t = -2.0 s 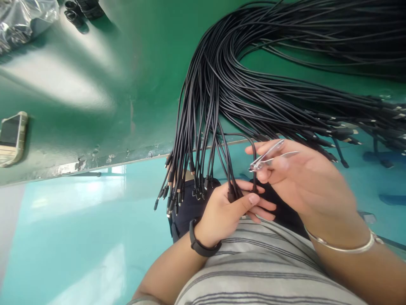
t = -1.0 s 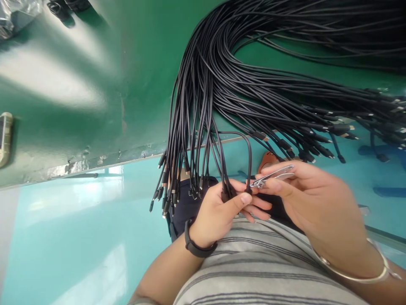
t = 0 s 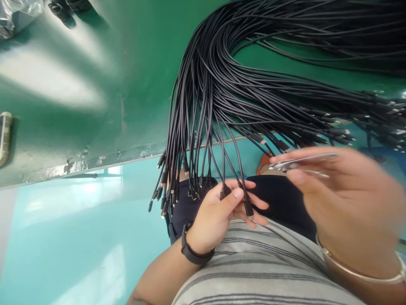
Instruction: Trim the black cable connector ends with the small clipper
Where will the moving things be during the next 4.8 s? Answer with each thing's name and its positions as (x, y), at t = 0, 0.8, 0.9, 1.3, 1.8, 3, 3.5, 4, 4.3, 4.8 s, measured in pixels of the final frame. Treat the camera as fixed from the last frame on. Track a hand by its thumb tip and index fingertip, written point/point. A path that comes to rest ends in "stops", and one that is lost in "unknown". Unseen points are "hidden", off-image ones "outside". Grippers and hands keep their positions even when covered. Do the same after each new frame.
small silver clipper: (299, 164) (261, 165) (267, 165) (269, 181) (270, 183) (265, 177) (262, 180) (307, 164) (262, 180) (256, 175)
black cable with connector: (237, 152) (244, 151) (240, 151) (237, 152) (238, 153) (236, 153) (243, 153) (257, 143) hidden hidden
black cable with connector: (223, 152) (225, 153) (226, 153) (223, 154) (223, 155) (222, 156) (223, 156) (225, 160) stops
left hand: (243, 187)/(253, 189) (255, 196)/(255, 197) (256, 196)/(250, 198) (264, 196)/(249, 194) (263, 196)/(252, 195) (249, 191)/(251, 195) (253, 190)/(253, 185) (246, 187)/(232, 190) (249, 189)/(231, 190) (251, 190)/(232, 192)
right hand: (275, 174)/(278, 165) (254, 168)/(253, 166) (262, 168)/(260, 165) (264, 185)/(261, 180) (265, 186)/(262, 180) (258, 178)/(257, 175) (259, 180)/(256, 179) (285, 164)/(287, 153) (253, 180)/(252, 175) (248, 174)/(247, 175)

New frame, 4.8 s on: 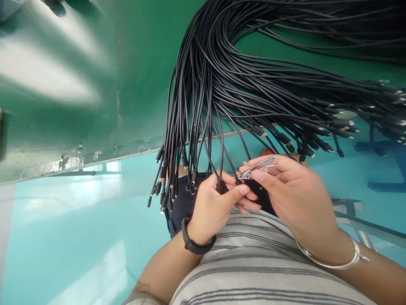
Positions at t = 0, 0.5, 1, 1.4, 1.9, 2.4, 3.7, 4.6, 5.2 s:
small silver clipper: (257, 168) (257, 165) (257, 164) (258, 165) (276, 157) hidden (256, 172) (258, 173) (253, 169)
black cable with connector: (227, 154) (224, 153) (229, 154) (230, 153) (245, 147) hidden hidden hidden hidden
black cable with connector: (222, 148) (222, 149) (223, 150) (223, 149) (226, 149) (231, 151) (229, 151) (228, 152) (228, 148)
left hand: (252, 184)/(232, 186) (252, 184)/(232, 185) (244, 180)/(244, 185) (247, 181)/(245, 184) (229, 175)/(247, 170) (244, 180)/(243, 192) (247, 184)/(244, 189) (256, 185)/(233, 192) (240, 183)/(245, 188)
right hand: (249, 167)/(247, 169) (251, 162)/(250, 163) (250, 164)/(248, 165) (253, 162)/(249, 164) (265, 160)/(263, 156) unknown

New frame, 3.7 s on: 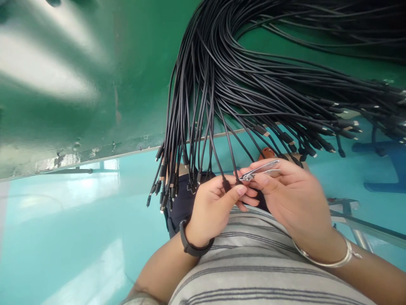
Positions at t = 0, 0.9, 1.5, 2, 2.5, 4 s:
small silver clipper: (259, 171) (261, 172) (256, 168) (269, 163) (280, 149) (262, 177)
black cable with connector: (215, 152) (213, 153) (215, 151) (213, 151) (213, 155) (224, 148)
left hand: (249, 183)/(246, 188) (258, 184)/(234, 191) (242, 182)/(247, 187) (233, 178)/(238, 179) (231, 175)/(229, 174) (238, 188)/(246, 194)
right hand: (254, 172)/(251, 169) (255, 173)/(253, 168) (257, 172)/(245, 168) (259, 170)/(254, 162) (261, 158)/(262, 150) (251, 182)/(254, 172)

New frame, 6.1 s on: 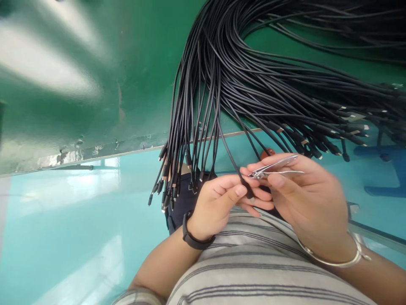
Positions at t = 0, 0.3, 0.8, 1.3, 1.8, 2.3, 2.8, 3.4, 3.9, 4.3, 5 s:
small silver clipper: (273, 168) (278, 168) (273, 177) (270, 174) (269, 170) (271, 172) (272, 174) (270, 167) (264, 170) (264, 170) hidden
black cable with connector: (228, 151) (234, 151) (235, 151) (235, 151) (237, 152) (237, 152) (237, 152) (238, 153) (234, 153) (234, 153) (251, 146)
left hand: (248, 184)/(257, 188) (243, 183)/(259, 187) (241, 183)/(255, 192) (241, 183)/(256, 192) (243, 183)/(257, 191) (243, 183)/(256, 191) (243, 182)/(257, 190) (246, 185)/(253, 190) (254, 186)/(238, 189) (255, 186)/(238, 189) (211, 179)/(208, 169)
right hand: (266, 172)/(265, 165) (269, 174)/(267, 164) (260, 182)/(260, 172) (260, 177)/(262, 170) (267, 170)/(265, 166) (266, 174)/(265, 165) (262, 178)/(261, 170) (271, 167)/(265, 164) (259, 172)/(257, 168) (256, 170)/(254, 166) unknown

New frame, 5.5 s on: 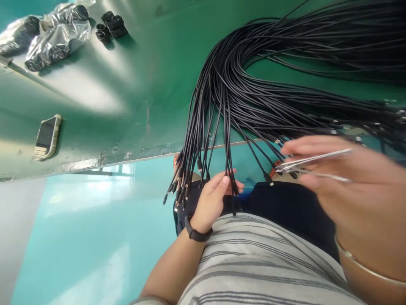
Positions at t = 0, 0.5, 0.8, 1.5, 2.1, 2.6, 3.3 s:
small silver clipper: hidden (260, 169) (261, 169) (278, 150) (300, 82) (307, 130) (263, 167)
black cable with connector: (229, 148) (233, 149) (240, 150) (264, 152) (280, 121) (243, 123) (264, 118)
black cable with connector: (228, 148) (231, 152) (239, 154) (235, 155) (241, 153) (231, 152) (232, 152)
black cable with connector: (226, 148) (227, 152) (227, 153) (229, 155) (234, 153) (228, 152) (229, 152)
left hand: (226, 175)/(235, 173) (232, 180)/(241, 184) (243, 181)/(243, 186) (245, 178)/(250, 188) (266, 183)/(267, 183) (253, 181)/(256, 179) (255, 184)/(254, 181)

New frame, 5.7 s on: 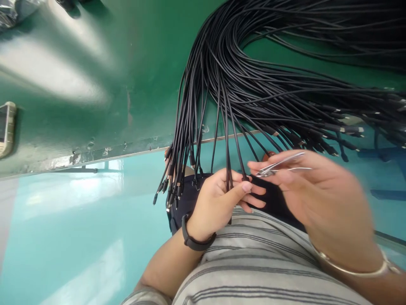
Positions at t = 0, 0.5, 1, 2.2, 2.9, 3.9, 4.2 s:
small silver clipper: (278, 165) (265, 162) (267, 161) (262, 161) (267, 169) (300, 164) (268, 173)
black cable with connector: (239, 148) (239, 149) (241, 150) (234, 151) (238, 151) (273, 143) hidden
black cable with connector: (228, 148) (228, 149) (227, 150) (229, 151) (229, 151) (238, 153) (239, 154)
left hand: (256, 179)/(243, 183) (255, 181)/(243, 184) (258, 183)/(243, 183) (244, 175)/(254, 183) (242, 176)/(251, 190) (252, 188)/(243, 193) (256, 190)/(244, 194)
right hand: (271, 168)/(269, 166) (259, 162)/(257, 161) (260, 159)/(258, 158) (256, 159)/(254, 156) (257, 170)/(260, 163) (273, 171)/(273, 163) (262, 176)/(259, 170)

